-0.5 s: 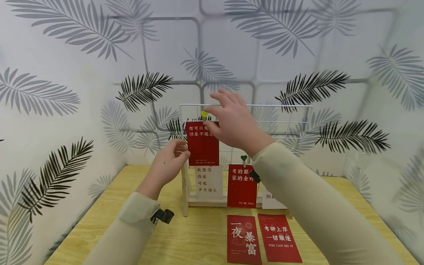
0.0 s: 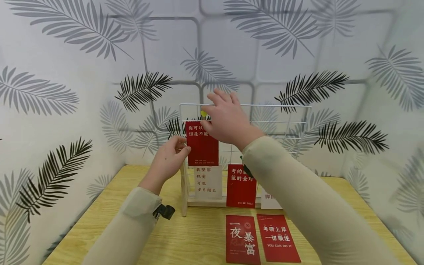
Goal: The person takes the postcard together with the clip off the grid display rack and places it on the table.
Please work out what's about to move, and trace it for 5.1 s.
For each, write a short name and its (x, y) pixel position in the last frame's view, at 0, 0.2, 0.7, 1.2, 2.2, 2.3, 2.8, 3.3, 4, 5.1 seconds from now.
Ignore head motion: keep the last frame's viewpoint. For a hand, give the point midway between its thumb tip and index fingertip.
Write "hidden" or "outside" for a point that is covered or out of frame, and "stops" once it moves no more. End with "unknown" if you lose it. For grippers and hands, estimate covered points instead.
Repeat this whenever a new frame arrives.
red postcard reading 你可以哭但是不能怂: (202, 144) (202, 144) (201, 144) (201, 143) (200, 145) (200, 145) (199, 148) (200, 151) (199, 163) (203, 185)
yellow heart clip: (203, 116) (203, 116) (204, 116) (203, 116) (203, 119) (202, 119) (204, 117) (214, 119) (233, 136) (259, 164)
left hand: (192, 143) (193, 142) (192, 139) (192, 139) (191, 140) (190, 140) (189, 142) (190, 146) (189, 157) (192, 177)
right hand: (204, 116) (204, 117) (206, 116) (206, 114) (204, 117) (204, 116) (207, 114) (218, 117) (233, 133) (258, 160)

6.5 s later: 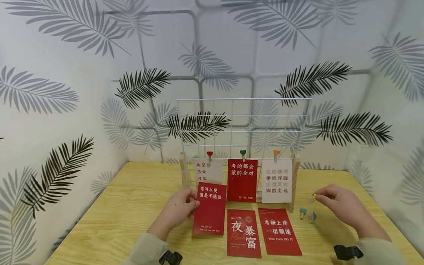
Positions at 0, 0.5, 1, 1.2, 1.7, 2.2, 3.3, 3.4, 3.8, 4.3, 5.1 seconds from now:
red postcard reading 你可以哭但是不能怂: (209, 208) (210, 210) (206, 213) (206, 215) (206, 222) (208, 225) stops
yellow heart clip: (313, 198) (318, 209) (319, 215) (319, 216) (319, 217) stops
left hand: (201, 196) (200, 200) (200, 203) (200, 205) (201, 206) (202, 209) (202, 199) (202, 198) (203, 194) (205, 192) (225, 191)
right hand: (306, 191) (311, 200) (313, 206) (312, 206) (311, 208) (310, 208) (309, 195) (309, 194) (305, 186) (297, 174) (274, 158)

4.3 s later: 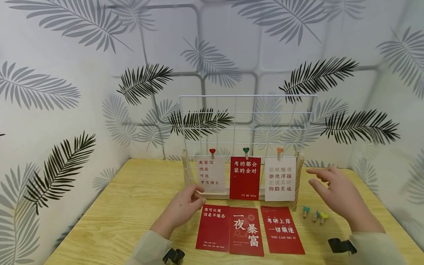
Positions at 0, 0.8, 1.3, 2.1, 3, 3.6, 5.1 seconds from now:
white postcard reading 拒绝浮躁 脚踏实地: (280, 179) (280, 179) (280, 179) (281, 180) (281, 182) (281, 184) (259, 195)
orange heart clip: (280, 152) (280, 152) (279, 153) (279, 153) (279, 154) (279, 156) (288, 166)
left hand: (207, 190) (227, 189) (253, 188) (267, 178) (265, 172) (264, 172) (244, 180)
right hand: (301, 172) (278, 156) (273, 152) (275, 154) (274, 151) (275, 152) (284, 162)

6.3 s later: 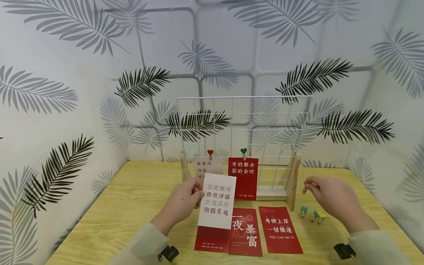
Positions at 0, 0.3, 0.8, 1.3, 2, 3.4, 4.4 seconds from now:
white postcard reading 拒绝浮躁 脚踏实地: (217, 201) (210, 201) (198, 209) (188, 218) (178, 230) (178, 234) (181, 236)
orange heart clip: (305, 189) (309, 194) (318, 203) (324, 211) (328, 222) stops
left hand: (206, 187) (200, 188) (190, 194) (183, 201) (174, 213) (174, 214) (185, 203)
right hand: (298, 181) (303, 187) (310, 195) (315, 201) (318, 210) (315, 205) (301, 195)

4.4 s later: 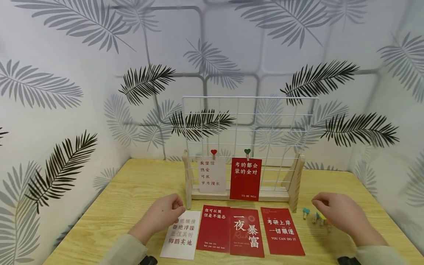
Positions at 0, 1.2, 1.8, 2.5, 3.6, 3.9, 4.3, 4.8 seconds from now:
left hand: (188, 203) (206, 192) (214, 187) (225, 179) (232, 173) stops
right hand: (303, 196) (281, 180) (269, 172) (254, 162) (243, 152) stops

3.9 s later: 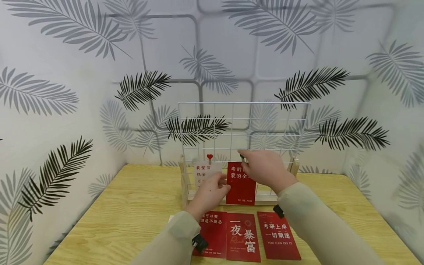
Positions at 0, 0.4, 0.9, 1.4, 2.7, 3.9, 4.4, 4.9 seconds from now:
red postcard reading 考的都会蒙的全对: (241, 184) (241, 184) (243, 184) (242, 186) (241, 187) (229, 191) (220, 195) (205, 195)
green heart clip: (242, 158) (242, 158) (243, 158) (243, 161) (244, 163) (254, 162) (263, 166) (274, 170)
left hand: (229, 176) (229, 174) (231, 175) (230, 177) (228, 176) (218, 181) (209, 184) (196, 185)
right hand: (239, 156) (240, 157) (241, 158) (240, 156) (242, 159) (251, 159) (260, 162) (270, 166)

